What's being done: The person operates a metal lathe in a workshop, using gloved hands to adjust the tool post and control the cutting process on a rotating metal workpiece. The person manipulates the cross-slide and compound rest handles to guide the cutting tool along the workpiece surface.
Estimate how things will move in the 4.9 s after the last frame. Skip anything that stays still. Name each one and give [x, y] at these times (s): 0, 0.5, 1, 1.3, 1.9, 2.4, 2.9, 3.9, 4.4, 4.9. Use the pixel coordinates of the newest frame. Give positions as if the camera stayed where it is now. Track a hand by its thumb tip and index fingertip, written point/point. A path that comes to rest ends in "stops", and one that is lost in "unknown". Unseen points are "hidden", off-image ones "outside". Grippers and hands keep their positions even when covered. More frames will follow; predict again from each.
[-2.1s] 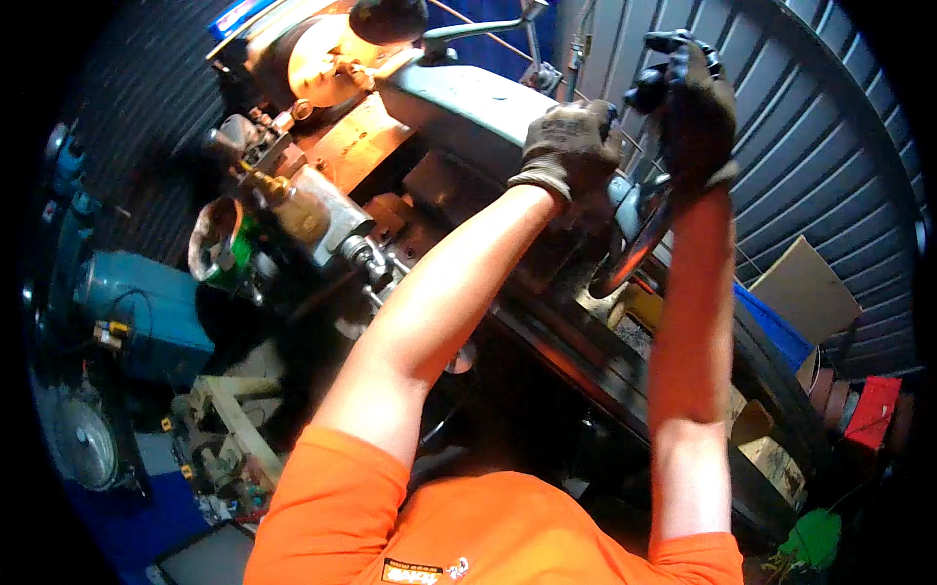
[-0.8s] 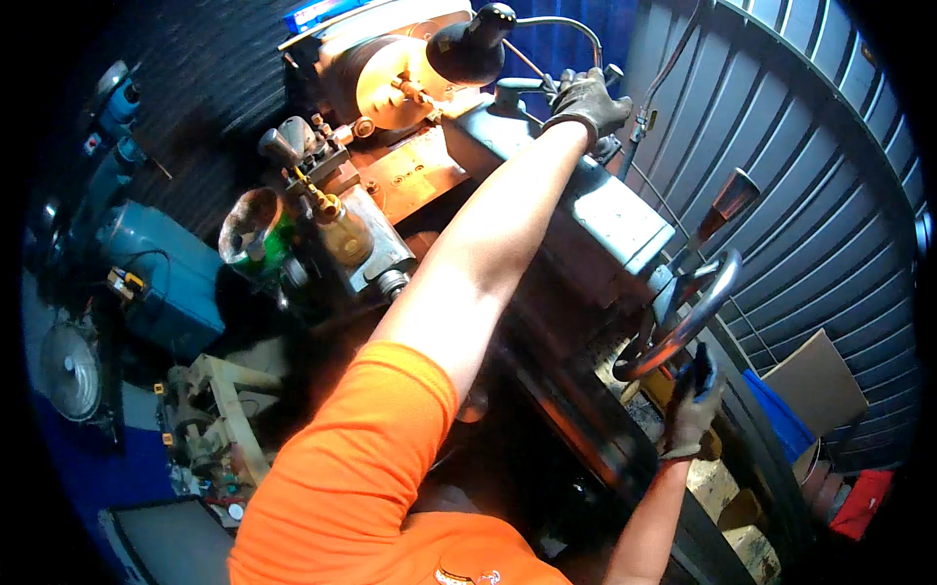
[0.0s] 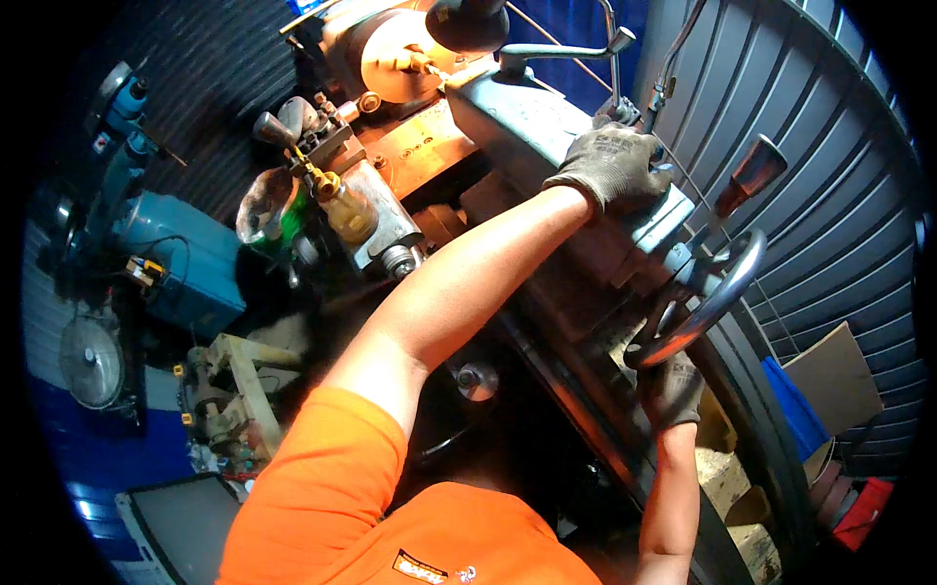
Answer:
oil can with yellow pump spout: [344, 208] [344, 208] [344, 208] [344, 208] [344, 208] [344, 208] [347, 187] [680, 532] [677, 536] [712, 544]
left hand: [670, 176]/[645, 157] [667, 176]/[642, 153] [665, 173]/[644, 146] [661, 173]/[638, 143] [667, 175]/[645, 150] [499, 272]/[501, 239] [740, 375]/[769, 269] [694, 364]/[695, 374] [739, 263]/[748, 276] [703, 350]/[694, 381]
right hand: [641, 356]/[648, 345] [749, 292]/[761, 268] [692, 313]/[695, 296] [635, 371]/[640, 360] [678, 375]/[696, 357] [486, 385]/[512, 316] [323, 200]/[345, 160] [692, 552]/[715, 511] [687, 545]/[703, 529] [726, 553]/[734, 521]

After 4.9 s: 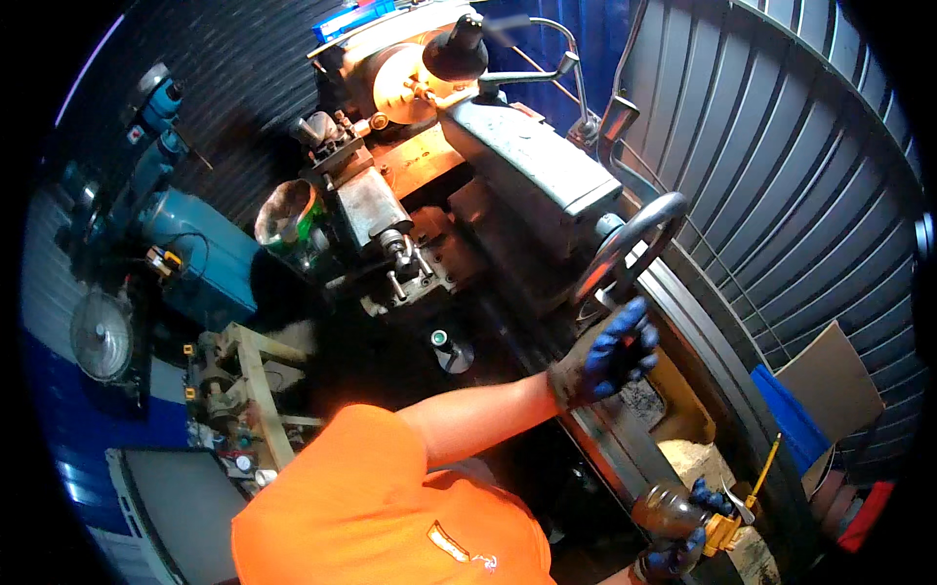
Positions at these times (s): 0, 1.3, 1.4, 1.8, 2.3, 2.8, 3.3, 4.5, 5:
oil can with yellow pump spout: [688, 521] [388, 147] [388, 145] [395, 145] [401, 147] [395, 147] [401, 148] [340, 200] [340, 200]
left hand: [637, 301]/[632, 331] [387, 218]/[386, 197] [386, 217]/[386, 198] [386, 210]/[386, 202] [389, 209]/[389, 200] [386, 210]/[387, 202] [389, 212]/[389, 201] [356, 239]/[341, 215] [588, 160]/[599, 141]
right hand: [702, 527]/[709, 494] [411, 118]/[409, 124] [405, 116]/[409, 120] [402, 118]/[406, 117] [411, 117]/[409, 117] [403, 119]/[403, 118] [407, 118]/[413, 116] [378, 265]/[404, 211] [628, 295]/[640, 275]

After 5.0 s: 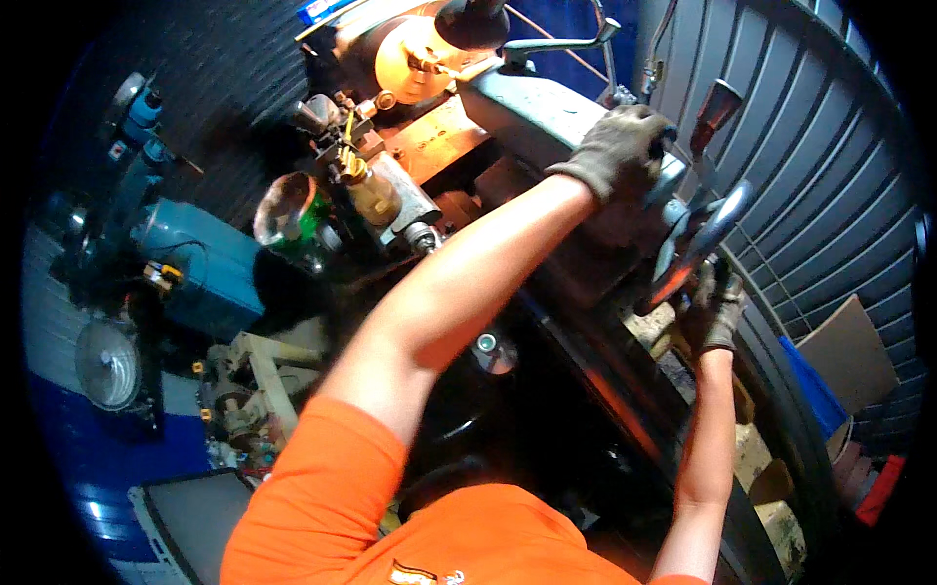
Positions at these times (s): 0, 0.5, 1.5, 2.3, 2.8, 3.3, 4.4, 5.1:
left hand: [662, 151]/[672, 130] [678, 170]/[660, 157] stops
right hand: [686, 290]/[698, 270] [735, 268]/[742, 230] [724, 251]/[729, 234] [714, 299]/[728, 266] [722, 255]/[725, 247] [654, 320]/[655, 305] [727, 254]/[742, 234] [726, 249]/[727, 236]

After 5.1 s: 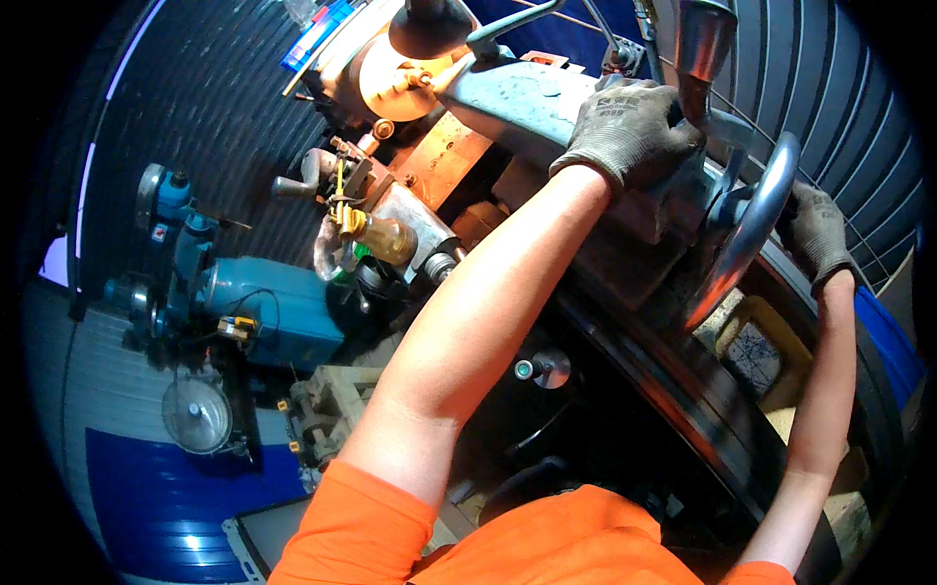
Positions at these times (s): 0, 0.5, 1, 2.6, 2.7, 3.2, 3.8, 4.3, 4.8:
right hand: [780, 208]/[779, 190] [727, 284]/[726, 268] [702, 331]/[702, 316] [789, 187]/[793, 175] [781, 206]/[782, 190] [737, 263]/[745, 255] [708, 314]/[712, 297] stops

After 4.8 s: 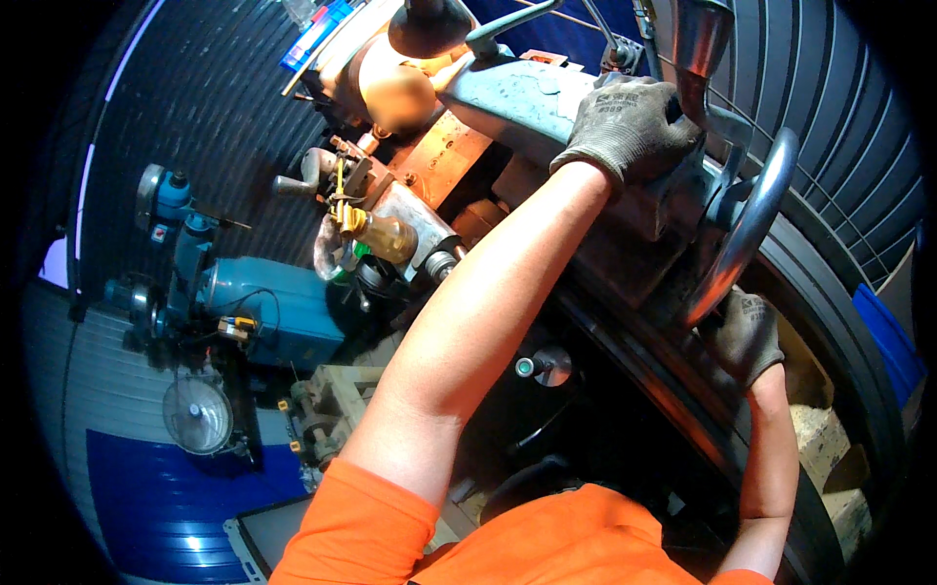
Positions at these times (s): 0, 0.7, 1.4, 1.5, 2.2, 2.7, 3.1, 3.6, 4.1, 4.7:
right hand: [704, 314]/[705, 295] [700, 322]/[705, 303] [700, 330]/[703, 311] [701, 330]/[703, 312] [704, 329]/[703, 319] [700, 332]/[699, 314] [700, 332]/[703, 324] [701, 337]/[704, 324] stops

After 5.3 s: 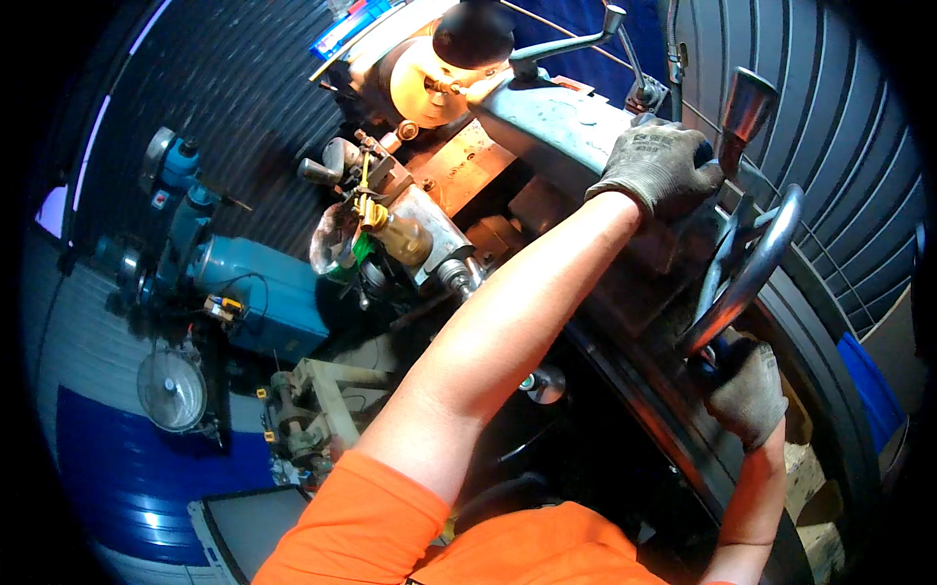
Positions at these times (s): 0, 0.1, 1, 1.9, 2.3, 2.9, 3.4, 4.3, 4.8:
right hand: [706, 368]/[704, 352] [705, 368]/[704, 351] [715, 370]/[719, 348] [723, 360]/[731, 343] [724, 355]/[734, 343] [729, 350]/[739, 335] [740, 341]/[740, 319] [752, 275]/[739, 220] [751, 274]/[744, 232]

